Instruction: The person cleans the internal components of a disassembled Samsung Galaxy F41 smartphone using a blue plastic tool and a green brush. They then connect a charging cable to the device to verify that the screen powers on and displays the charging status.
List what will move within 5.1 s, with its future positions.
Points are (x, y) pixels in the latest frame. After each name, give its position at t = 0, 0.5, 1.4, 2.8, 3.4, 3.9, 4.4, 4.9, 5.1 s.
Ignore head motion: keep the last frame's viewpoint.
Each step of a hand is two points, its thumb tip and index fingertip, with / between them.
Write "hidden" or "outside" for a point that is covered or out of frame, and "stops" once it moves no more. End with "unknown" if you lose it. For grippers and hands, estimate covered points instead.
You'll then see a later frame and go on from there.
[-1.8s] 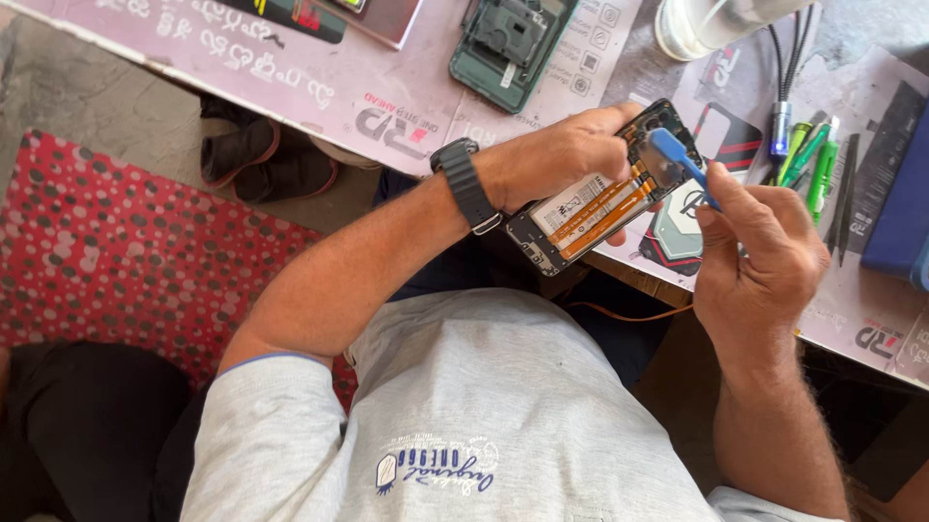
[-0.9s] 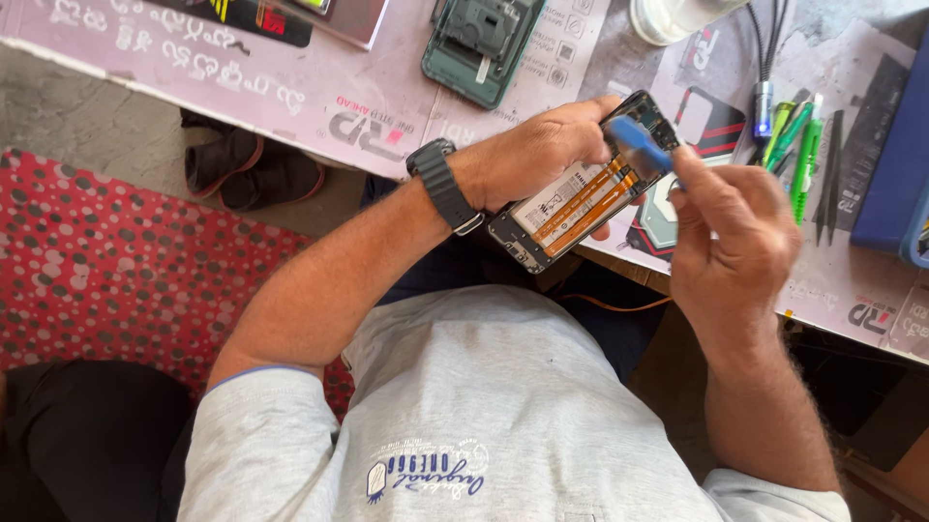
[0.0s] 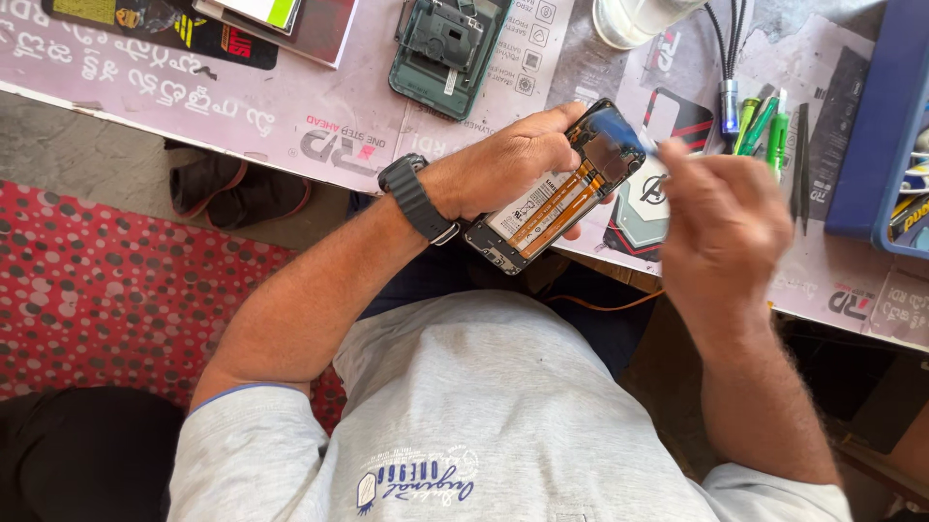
opened Samsung smartphone: (556, 190) (557, 187) (558, 185) (571, 203) (590, 215) (595, 212) (595, 211) (583, 216) (583, 213)
blue toothbrush: (649, 151) (625, 160) (629, 171) (687, 183) (647, 206) (641, 200) (640, 197) (649, 194) (641, 200)
left hand: (573, 158)/(609, 146) (562, 150)/(608, 137) (562, 145)/(607, 129) (568, 169)/(616, 143) (576, 199)/(613, 161) (579, 201)/(614, 158) (578, 200)/(618, 152) (570, 199)/(614, 148) (566, 198)/(612, 141)
right hand: (668, 172)/(668, 151) (636, 186)/(634, 150) (651, 196)/(645, 171) (700, 201)/(698, 170) (662, 214)/(654, 198) (660, 219)/(652, 198) (660, 212)/(652, 191) (666, 204)/(656, 188) (671, 208)/(660, 192)

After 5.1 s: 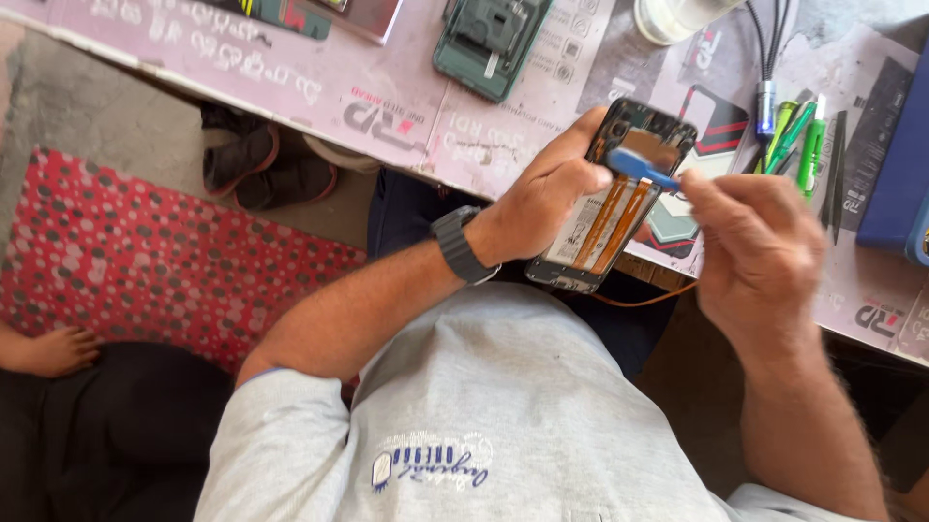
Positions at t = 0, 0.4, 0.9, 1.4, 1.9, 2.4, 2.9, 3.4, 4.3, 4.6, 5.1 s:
blue toothbrush: (674, 186) (680, 182) (696, 158) (678, 169) (678, 176) (665, 168) (685, 130) (670, 182) (662, 179) (677, 174) (664, 174)
right hand: (703, 195)/(694, 176) (710, 193)/(694, 175) (710, 178)/(707, 153) (700, 184)/(692, 156) (695, 196)/(689, 170) (691, 191)/(685, 164) (708, 154)/(704, 131) (692, 203)/(682, 170) (684, 199)/(674, 170) (698, 194)/(693, 165) (685, 185)/(672, 159)

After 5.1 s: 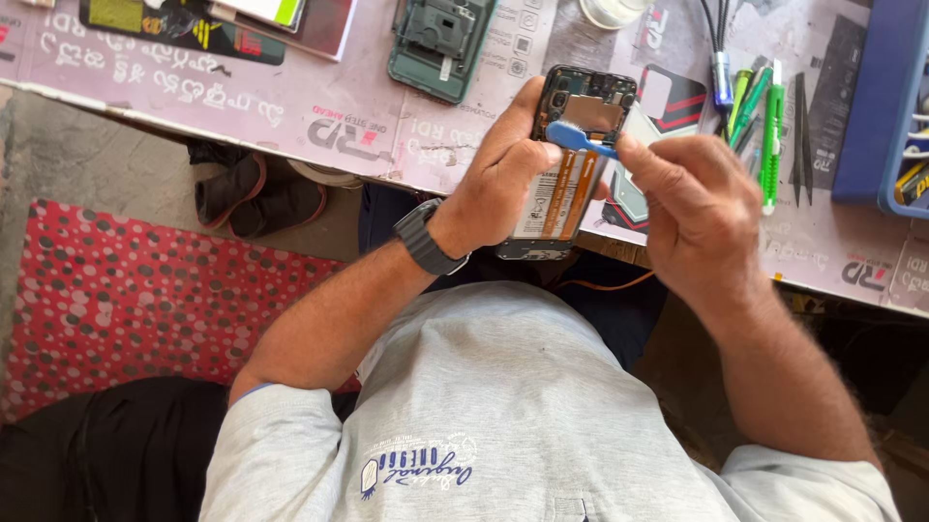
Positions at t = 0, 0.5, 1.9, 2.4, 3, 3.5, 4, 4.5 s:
opened Samsung smartphone: (566, 165) (581, 175) (551, 165) (592, 164) (638, 162) (627, 150) stops
blue toothbrush: (613, 152) (656, 154) (513, 268) (94, 456) (284, 393) (717, 131) (709, 127) (733, 134)
left hand: (548, 153)/(588, 102) (563, 160)/(605, 114) (541, 151)/(566, 92) unknown
right hand: (636, 161)/(615, 137) (673, 164)/(661, 144) (570, 263)/(537, 235) (223, 412)/(161, 420) (380, 338)/(342, 326) (722, 150)/(725, 128) (713, 146)/(716, 130) (716, 150)/(720, 137)

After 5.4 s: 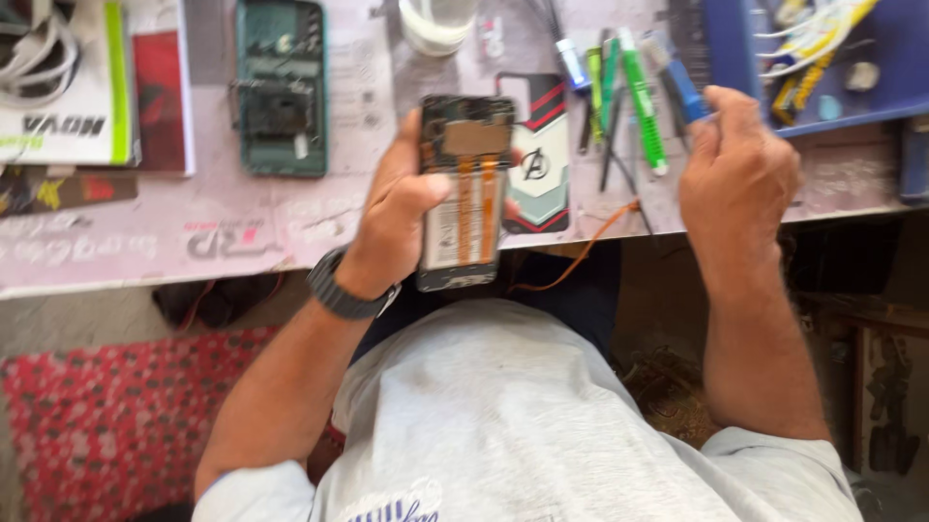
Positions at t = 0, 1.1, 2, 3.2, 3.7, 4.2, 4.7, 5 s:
opened Samsung smartphone: (464, 191) (474, 179) (469, 214) (468, 229) (471, 238) (491, 261) stops
blue toothbrush: (692, 101) (674, 124) stops
left hand: (440, 184)/(475, 116) (439, 165)/(460, 140) (420, 210)/(443, 174) (430, 227)/(447, 190) (440, 237)/(452, 199) (457, 252)/(470, 231) (462, 243)/(465, 221) (463, 243)/(466, 219)
right hand: (691, 121)/(700, 100) (490, 243)/(497, 148) (479, 262)/(480, 185) (477, 268)/(477, 200) (479, 256)/(477, 209) (484, 241)/(488, 218) (494, 232)/(489, 213) (486, 233)/(491, 214)

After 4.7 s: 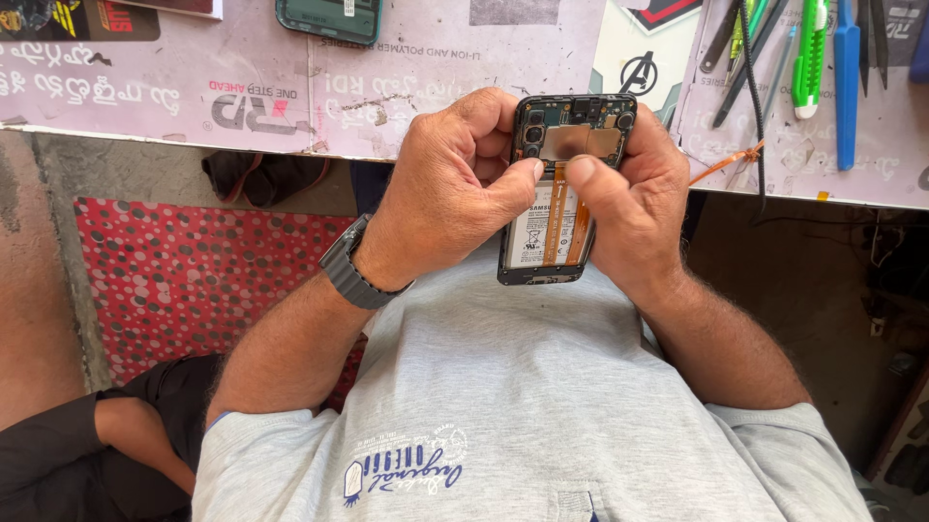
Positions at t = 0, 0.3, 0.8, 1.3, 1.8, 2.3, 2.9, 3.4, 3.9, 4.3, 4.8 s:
opened Samsung smartphone: (562, 190) (563, 189) (561, 187) (559, 193) (554, 187) (552, 190) (551, 179) (558, 167) (569, 165) (574, 164) (585, 160)
left hand: (535, 168)/(545, 140) (537, 168)/(547, 138) (535, 164)/(544, 139) (535, 170)/(537, 146) (526, 160)/(538, 129) (514, 171)/(533, 110) (515, 169)/(533, 104) (521, 164)/(542, 116) (528, 170)/(548, 122) (531, 173)/(551, 126) (535, 157)/(550, 128)
right hand: (577, 162)/(576, 138) (565, 161)/(577, 140) (563, 159)/(580, 144) (565, 166)/(578, 148) (562, 155)/(571, 123) (565, 157)/(574, 119) (561, 150)/(589, 104) (566, 146)/(597, 98) (570, 154)/(608, 98) (575, 149)/(611, 102) (575, 138)/(612, 112)

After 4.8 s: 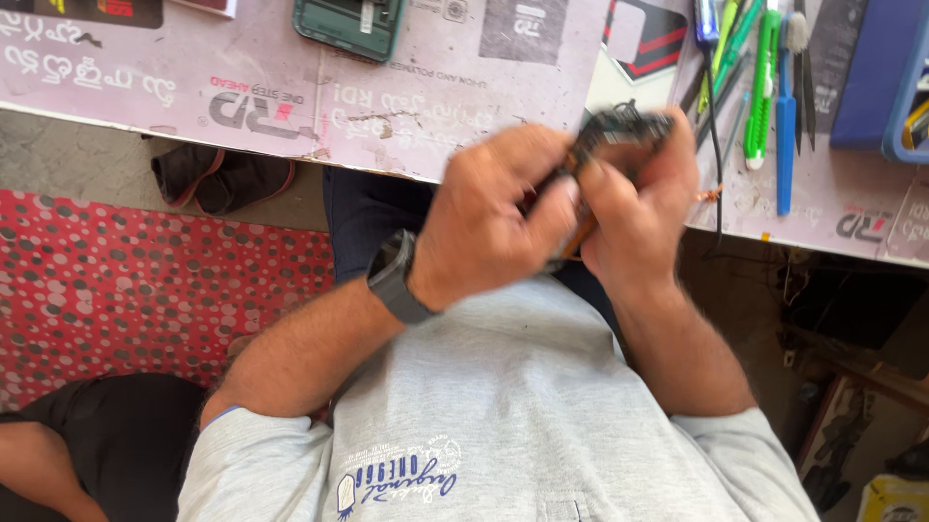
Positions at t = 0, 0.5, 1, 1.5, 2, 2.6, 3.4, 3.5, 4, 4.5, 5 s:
opened Samsung smartphone: (598, 181) (563, 163) (561, 159) (549, 159) (549, 156) (552, 161) (565, 138) (583, 148) (527, 114) (580, 87) (575, 88)
left hand: (556, 175)/(573, 149) (533, 134)/(546, 121) (527, 128)/(541, 123) (519, 125)/(546, 115) (521, 123)/(548, 113) (524, 121)/(550, 114) (538, 102)/(568, 65) (539, 90)/(583, 31) (492, 26)/outside (557, 92)/(561, 43) (523, 83)/(555, 44)
right hand: (588, 161)/(618, 141) (547, 197)/(571, 130) (544, 193)/(569, 122) (534, 188)/(561, 136) (534, 185)/(562, 133) (536, 187)/(562, 134) (578, 159)/(575, 127) (602, 149)/(582, 120) (535, 223)/(597, 128) (634, 165)/(593, 122) (625, 172)/(591, 114)

